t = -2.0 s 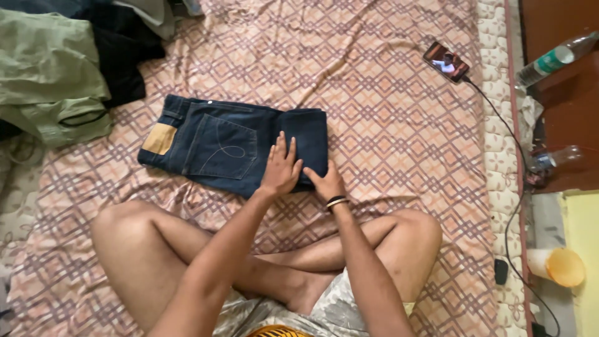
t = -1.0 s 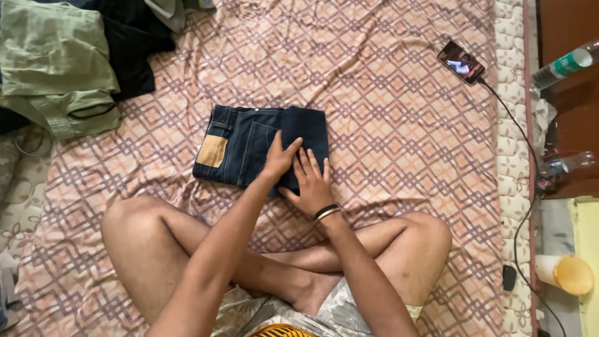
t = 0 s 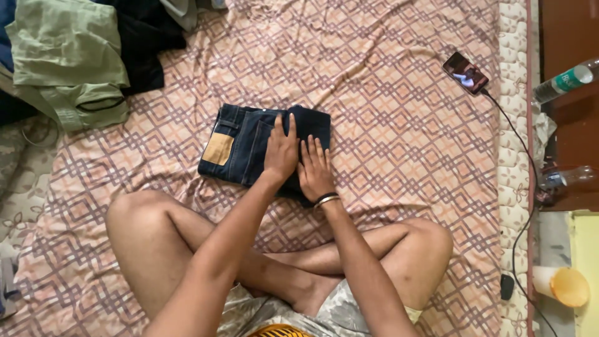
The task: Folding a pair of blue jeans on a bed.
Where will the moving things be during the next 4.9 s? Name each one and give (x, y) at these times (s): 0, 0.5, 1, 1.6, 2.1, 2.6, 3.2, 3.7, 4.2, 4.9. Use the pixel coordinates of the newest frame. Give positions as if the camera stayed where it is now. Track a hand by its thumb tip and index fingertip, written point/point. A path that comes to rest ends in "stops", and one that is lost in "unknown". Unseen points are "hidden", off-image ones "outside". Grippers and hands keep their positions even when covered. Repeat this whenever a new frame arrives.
dark blue jeans: (268, 153) (267, 153) (267, 155) (272, 154) (256, 146) (256, 152) (272, 155) (272, 156) (277, 156) (276, 148)
left hand: (298, 140)/(289, 116) (299, 149)/(302, 125) (298, 163)/(288, 138) (282, 156)/(287, 144) (245, 135)/(234, 131) (252, 143)/(236, 140) (259, 143)/(259, 148) (260, 143)/(241, 130) (299, 161)/(300, 133) (307, 144)/(292, 109)
right hand: (297, 165)/(303, 142) (303, 132)/(309, 108) (314, 174)/(326, 155) (297, 163)/(317, 145) (222, 198)/(230, 159) (249, 178)/(277, 143) (283, 172)/(274, 168) (281, 169)/(275, 170) (292, 166)/(281, 165) (279, 173)/(287, 166)

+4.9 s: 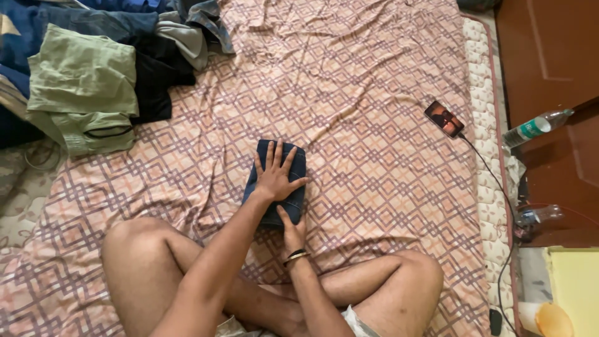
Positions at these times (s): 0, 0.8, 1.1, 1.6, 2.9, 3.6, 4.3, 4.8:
dark blue jeans: (277, 183) (275, 188) (275, 189) (278, 187) (298, 197) (293, 191) stops
left hand: (307, 181)/(293, 148) (290, 172)/(280, 145) (283, 179)/(250, 148) (272, 177)/(272, 177) (295, 204)/(303, 176) (300, 203)/(299, 172) (298, 207)/(297, 180) (285, 196)/(277, 168)
right hand: (280, 207)/(286, 201) (274, 213)/(286, 197) (276, 214)/(284, 198) (288, 213)/(287, 195) (302, 199)/(301, 193) (286, 178)/(301, 154) (293, 172)/(297, 156) (290, 180)/(309, 160)

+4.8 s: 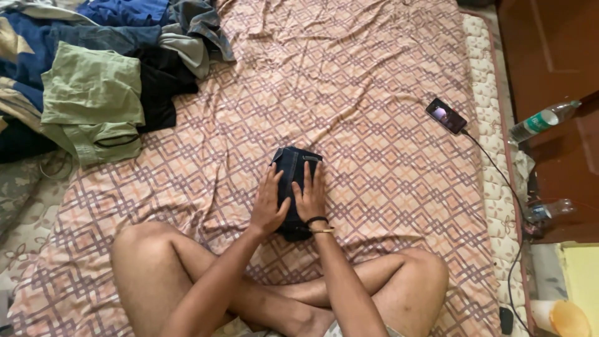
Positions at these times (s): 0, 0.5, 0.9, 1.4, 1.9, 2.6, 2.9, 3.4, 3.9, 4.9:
dark blue jeans: (297, 193) (292, 193) (291, 196) (292, 197) (291, 195) (291, 195) (290, 193) (291, 192) (289, 193) (286, 181)
left hand: (289, 198)/(280, 170) (275, 183)/(263, 176) (288, 198)/(282, 185) (283, 191)/(280, 187) (289, 169)/(281, 167) (292, 157)/(286, 163) (301, 152)/(282, 156) (291, 153)/(273, 142) (309, 223)/(298, 190) (274, 177)/(288, 182)
right hand: (293, 182)/(311, 162) (298, 195)/(320, 190) (303, 196)/(310, 195) (300, 200)/(294, 200) (301, 200)/(296, 200) (300, 199)/(296, 199) (300, 199)/(296, 199) (299, 197)/(297, 198) (300, 199)/(295, 198) (263, 207)/(278, 176)

